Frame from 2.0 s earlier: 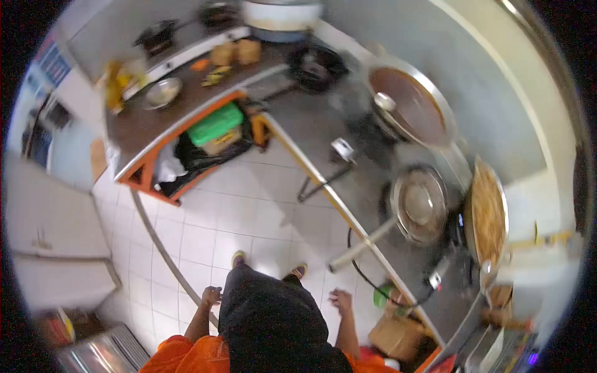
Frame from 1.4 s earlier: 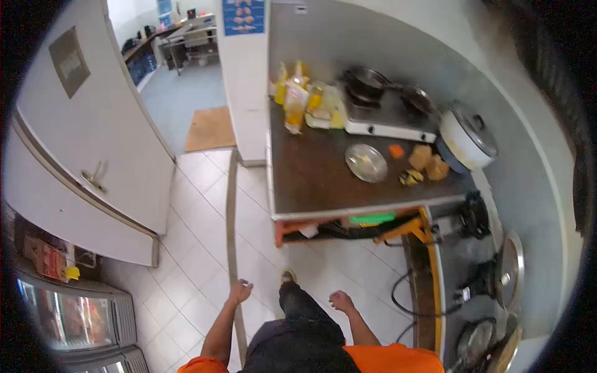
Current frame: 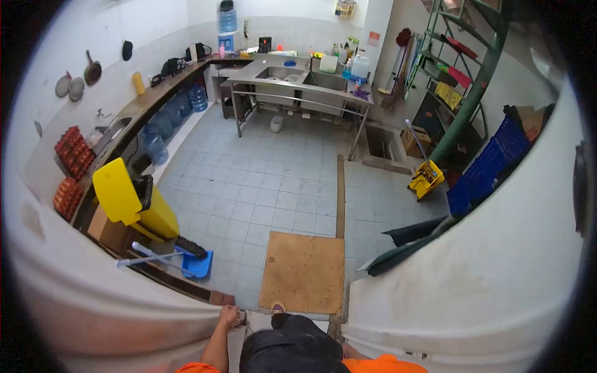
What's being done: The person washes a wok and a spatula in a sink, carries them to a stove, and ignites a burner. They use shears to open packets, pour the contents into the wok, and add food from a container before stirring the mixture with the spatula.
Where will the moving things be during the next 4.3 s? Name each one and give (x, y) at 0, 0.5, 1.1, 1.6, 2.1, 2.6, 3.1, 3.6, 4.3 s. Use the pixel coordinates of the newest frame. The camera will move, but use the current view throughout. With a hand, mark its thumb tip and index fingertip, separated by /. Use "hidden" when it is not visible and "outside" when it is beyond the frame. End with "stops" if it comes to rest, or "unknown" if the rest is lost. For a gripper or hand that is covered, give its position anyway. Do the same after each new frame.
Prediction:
metal spatula with wooden grip: hidden hidden (324, 77) (323, 71) (327, 83) (329, 77) (328, 67) (323, 66) (327, 59)
left hand: (237, 308)/(236, 310) (228, 257)/(228, 265) (275, 110)/(275, 114) (310, 62)/(309, 65) (314, 53)/(310, 55) (314, 53)/(311, 55) (340, 94)/(341, 97) (337, 87)/(337, 90) (332, 69)/(331, 69)
right hand: (331, 344)/(333, 345) (310, 206)/(308, 210) (330, 141)/(331, 144) (336, 82)/(337, 82) (338, 92)/(342, 95) (339, 85)/(338, 86) (336, 72)/(338, 73) (333, 72)/(335, 74) (335, 62)/(335, 63)

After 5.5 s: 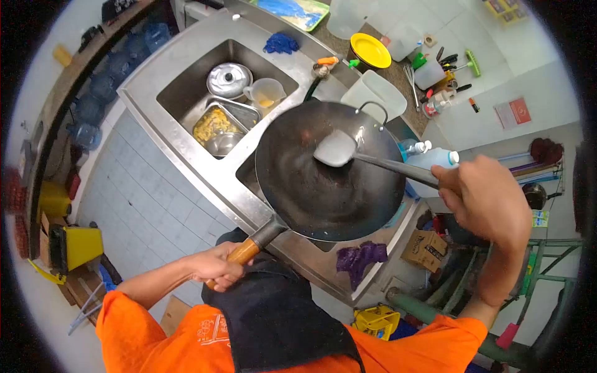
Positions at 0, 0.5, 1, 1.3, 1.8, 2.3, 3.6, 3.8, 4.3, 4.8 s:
black wok with wooden handle: (329, 171) (255, 83) outside outside outside outside outside (269, 4) (231, 102) (216, 109)
metal spatula with wooden grip: (382, 163) (262, 126) (260, 54) (260, 33) (253, 63) (347, 111) (328, 78) (313, 102) (245, 146) (227, 142)
left hand: (243, 279)/(252, 267) (179, 202)/(178, 184) (152, 130)/(147, 105) (151, 117)/(145, 92) (148, 125)/(139, 103) (192, 155)/(188, 142) (211, 146)/(209, 134) (232, 177)/(228, 166) (221, 215)/(219, 205) (211, 220)/(208, 211)
right hand: (450, 191)/(443, 175) (308, 203)/(318, 195) (265, 132)/(270, 143) (261, 120)/(265, 129) (300, 151)/(315, 160) (372, 214)/(378, 224) (344, 172)/(356, 181) (325, 203)/(341, 202) (268, 223)/(276, 208) (322, 63)/(330, 59)

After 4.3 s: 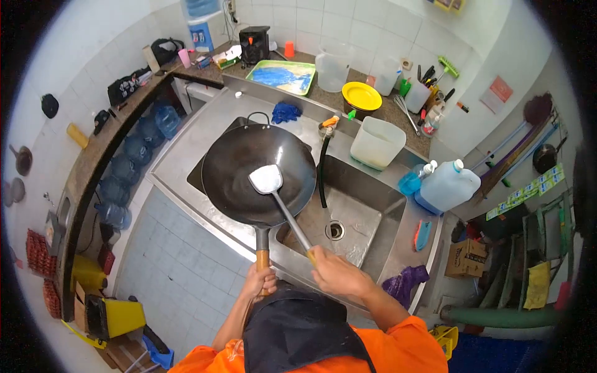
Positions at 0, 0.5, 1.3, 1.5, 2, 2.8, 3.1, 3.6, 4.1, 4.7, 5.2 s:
black wok with wooden handle: (258, 175) (245, 182) (184, 242) (153, 289) outside hidden hidden hidden hidden hidden hidden
metal spatula with wooden grip: (285, 211) (267, 210) (213, 271) (181, 307) outside hidden hidden hidden hidden hidden hidden
orange tap handle: (329, 121) (326, 124) (303, 139) (303, 139) hidden hidden hidden hidden hidden hidden hidden
left hand: (274, 271)/(271, 264) (267, 277)/(262, 270) (237, 334)/(230, 329) (211, 363)/(206, 359) outside unknown
right hand: (317, 268)/(321, 255) (326, 125)/(331, 119) (261, 199)/(278, 207) (219, 337)/(224, 317) outside/(144, 365) unknown

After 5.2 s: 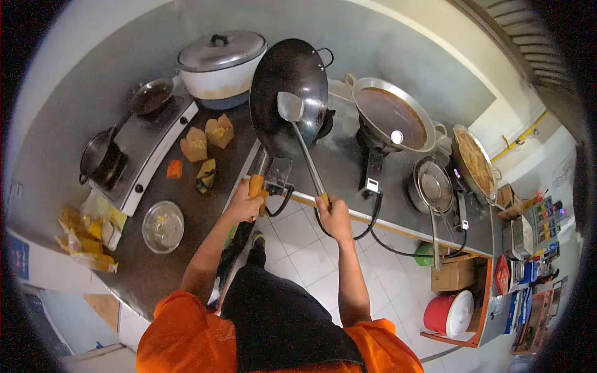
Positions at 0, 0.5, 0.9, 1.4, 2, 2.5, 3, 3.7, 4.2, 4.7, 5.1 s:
black wok with wooden handle: (289, 98) (320, 96) (321, 97) (295, 102) (304, 105) (301, 101) stops
metal spatula with wooden grip: (304, 149) (319, 118) (320, 116) (300, 110) (308, 110) (306, 117) (304, 122) (306, 121) (308, 119) (308, 119) (314, 111)
black gas burner knob: (273, 189) (273, 189) hidden hidden hidden (269, 194) (270, 188) (267, 182) (269, 183) (274, 185) (261, 165)
left hand: (261, 199)/(261, 193) (269, 166)/(268, 160) (268, 161)/(269, 153) (271, 161)/(270, 158) (287, 155)/(286, 155) (275, 206)/(277, 205) (281, 197)/(282, 200) (276, 188)/(285, 196) (276, 189)/(285, 195) (278, 191)/(289, 197) (291, 139)/(294, 148)
right hand: (319, 200)/(324, 203) (326, 163)/(329, 170) (324, 160)/(329, 166) (310, 145)/(316, 147) (322, 134)/(328, 138) (329, 137)/(336, 141) (323, 134)/(332, 141) (325, 131)/(333, 139) (326, 131)/(335, 137) (327, 131)/(334, 137) (349, 108)/(351, 108)

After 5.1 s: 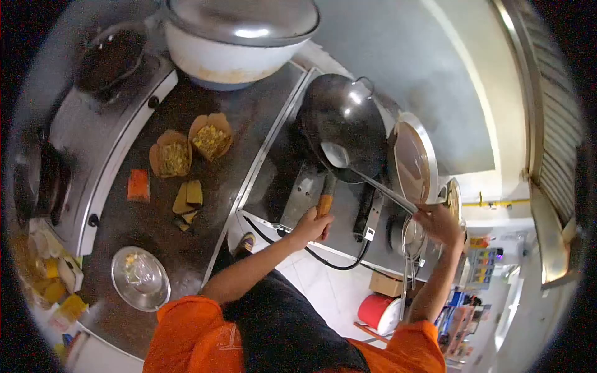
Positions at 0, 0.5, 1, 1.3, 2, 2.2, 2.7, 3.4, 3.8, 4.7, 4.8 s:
metal spatula with wooden grip: (370, 181) (402, 186) (409, 190) (392, 173) (424, 190) (397, 172) (371, 175) (408, 188) (412, 188) (390, 149) (386, 154)
left hand: (333, 213)/(330, 218) (329, 217)/(323, 222) (329, 213)/(329, 219) (347, 225)/(339, 230) (340, 221)/(338, 226) (336, 229)/(336, 235) (331, 226)/(332, 231) (347, 224)/(345, 227) (323, 225)/(330, 234) (286, 235)/(284, 241) (282, 233)/(284, 239)
right hand: (419, 220)/(417, 212) (446, 199)/(446, 197) (448, 204)/(450, 198) (428, 183)/(430, 176) (454, 190)/(454, 185) (433, 186)/(433, 181) (380, 216)/(387, 209) (439, 202)/(437, 198) (447, 190)/(444, 184) (423, 156)/(427, 157) (425, 160)/(430, 161)

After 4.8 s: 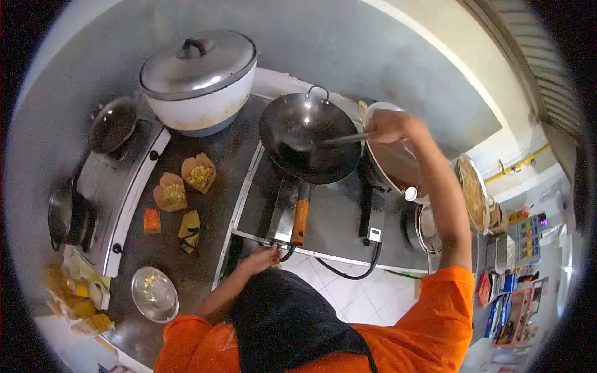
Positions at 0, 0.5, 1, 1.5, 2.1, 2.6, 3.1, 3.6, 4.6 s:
metal spatula with wooden grip: (331, 142) (346, 155) (331, 152) (320, 131) (340, 149) (344, 149) (321, 139) (328, 156) (327, 159)
left hand: (275, 246)/(279, 252) (274, 246)/(278, 249) (277, 245)/(282, 246) (277, 245)/(282, 246) (277, 246)/(282, 247) (277, 245)/(282, 248) (276, 246)/(280, 249) (279, 246)/(280, 248) (288, 222)/(298, 233)
right hand: (374, 132)/(382, 132) (387, 132)/(394, 133) (371, 131)/(381, 131) (365, 128)/(364, 126) (379, 133)/(379, 129) (379, 137)/(378, 133) (367, 134)/(364, 132) (367, 131)/(371, 132) (365, 196)/(369, 197)

